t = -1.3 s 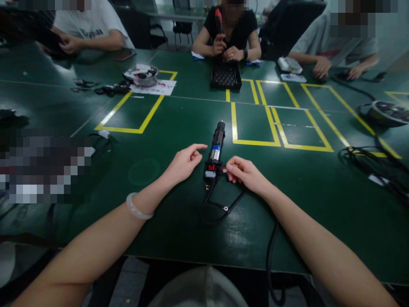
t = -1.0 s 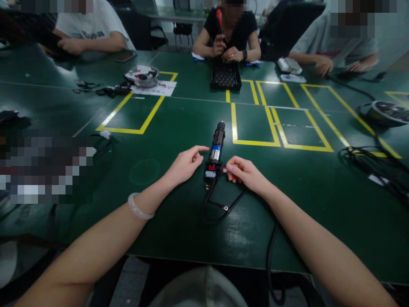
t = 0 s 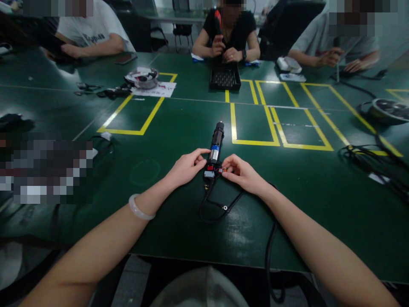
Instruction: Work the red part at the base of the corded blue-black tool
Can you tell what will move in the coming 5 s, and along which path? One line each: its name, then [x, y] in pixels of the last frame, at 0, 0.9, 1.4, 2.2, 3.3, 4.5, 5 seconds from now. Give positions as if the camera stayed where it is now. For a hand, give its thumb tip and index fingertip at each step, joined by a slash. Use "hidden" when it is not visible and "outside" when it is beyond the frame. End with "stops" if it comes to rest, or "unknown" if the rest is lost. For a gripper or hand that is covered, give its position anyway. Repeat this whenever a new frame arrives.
corded blue-black electric screwdriver: [214, 153] [215, 152] [216, 151] [216, 152] hidden [160, 133] [214, 153]
left hand: [205, 162]/[211, 153] [211, 166]/[212, 151] [213, 165]/[213, 151] [223, 171]/[223, 153] unknown
right hand: [222, 174]/[224, 169] [221, 173]/[223, 169] [221, 173]/[223, 171] [230, 175]/[220, 163] [235, 162]/[229, 159] [232, 164]/[225, 165] [223, 172]/[217, 165]

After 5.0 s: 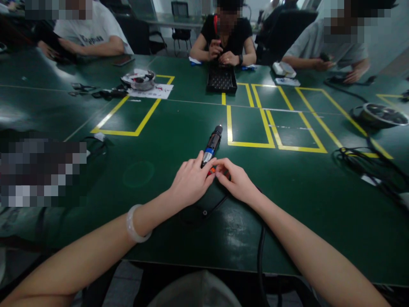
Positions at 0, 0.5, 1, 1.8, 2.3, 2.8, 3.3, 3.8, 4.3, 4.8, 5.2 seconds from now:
corded blue-black electric screwdriver: [208, 155] [212, 156] [214, 158] [214, 158] [214, 158] [213, 159] [212, 158] [181, 142] [130, 120] [125, 118] [149, 129]
left hand: [212, 174]/[214, 160] [215, 180]/[214, 155] [216, 182]/[216, 158] unknown
right hand: [218, 174]/[212, 167] [213, 174]/[215, 174] [219, 169]/[222, 171] [219, 182]/[221, 178] [219, 181]/[219, 174] [224, 181]/[218, 170] [225, 179]/[220, 174] [231, 166]/[226, 162] [228, 169]/[224, 168] [227, 170]/[223, 170] [227, 165]/[222, 164]

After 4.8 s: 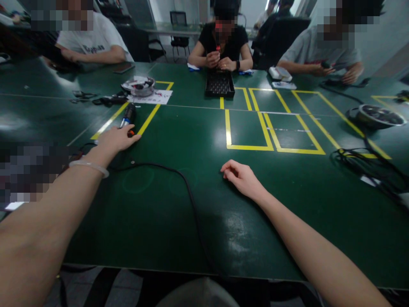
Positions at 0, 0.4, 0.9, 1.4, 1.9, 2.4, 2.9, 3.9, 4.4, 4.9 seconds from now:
corded blue-black electric screwdriver: [126, 124] [149, 134] [211, 160] [212, 161] stops
left hand: [147, 134]/[133, 127] [162, 144]/[158, 138] [217, 177]/[214, 162] [213, 185]/[214, 163] [203, 192]/[205, 169] [206, 193]/[207, 171] [206, 193]/[206, 171] [207, 192]/[209, 179] stops
right hand: [227, 173]/[222, 174] [227, 169]/[221, 168] [219, 175]/[216, 168] [216, 177]/[216, 177] [218, 170]/[222, 176] [219, 171]/[225, 176] [219, 175]/[223, 177] [220, 181]/[219, 178] [220, 184]/[219, 181] [220, 187]/[221, 179]

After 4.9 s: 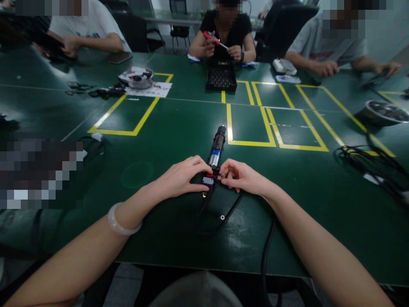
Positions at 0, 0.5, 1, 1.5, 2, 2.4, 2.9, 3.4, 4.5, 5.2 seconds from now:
corded blue-black electric screwdriver: [215, 157] [215, 157] [215, 158] [214, 157] [212, 157] [213, 157] [181, 140] [137, 122] [154, 131] [209, 156]
left hand: [208, 188]/[211, 174] [208, 188]/[211, 176] [208, 188]/[211, 171] [207, 188]/[216, 165] [219, 179]/[219, 168] [216, 181]/[218, 170] [186, 160]/[186, 152] [147, 134]/[142, 129] [161, 143]/[157, 132] [210, 175]/[210, 155]
right hand: [220, 183]/[221, 175] [221, 183]/[224, 179] [219, 183]/[222, 176] [220, 181]/[221, 175] [222, 179]/[220, 176] [229, 165]/[230, 164] [236, 159]/[235, 158] [233, 162]/[231, 161] [228, 165]/[224, 164] [214, 179]/[209, 173]

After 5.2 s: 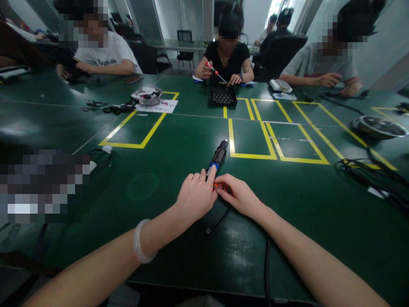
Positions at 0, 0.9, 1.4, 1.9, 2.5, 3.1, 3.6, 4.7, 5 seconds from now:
corded blue-black electric screwdriver: [213, 169] [214, 170] [213, 171] [214, 170] [214, 170] [214, 170] [215, 171] [143, 136] [133, 133]
left hand: [214, 187]/[214, 167] [212, 196]/[213, 171] [212, 195]/[214, 171] [213, 196]/[213, 171] [212, 196]/[213, 171] [217, 197]/[218, 179] [217, 195]/[220, 182] [149, 150]/[147, 142] [142, 144]/[138, 135]
right hand: [218, 191]/[213, 185] [217, 191]/[220, 189] [218, 194]/[217, 193] [217, 195]/[218, 194] [218, 195]/[219, 192] [221, 194]/[214, 187] [227, 184]/[223, 180] [234, 178]/[229, 175] [233, 178]/[229, 177]

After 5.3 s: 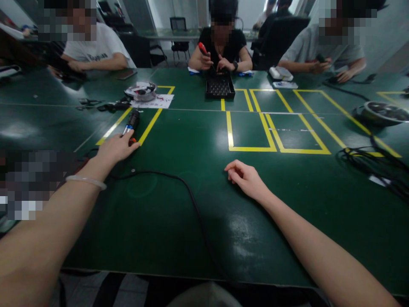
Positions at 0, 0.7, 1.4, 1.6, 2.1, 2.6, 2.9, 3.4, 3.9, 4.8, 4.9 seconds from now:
corded blue-black electric screwdriver: [128, 131] [185, 152] [212, 162] stops
left hand: [141, 142]/[133, 132] [193, 168]/[190, 155] [211, 188]/[212, 165] [211, 188]/[213, 165] [211, 188]/[214, 168] unknown
right hand: [230, 173]/[226, 173] [223, 178]/[218, 177] [217, 181]/[219, 183] [217, 180]/[222, 183] [216, 179]/[222, 183] [216, 179]/[221, 182] [216, 184]/[218, 182] [218, 188]/[217, 186] [219, 186]/[217, 185] [215, 185]/[216, 181] [217, 185]/[216, 180]

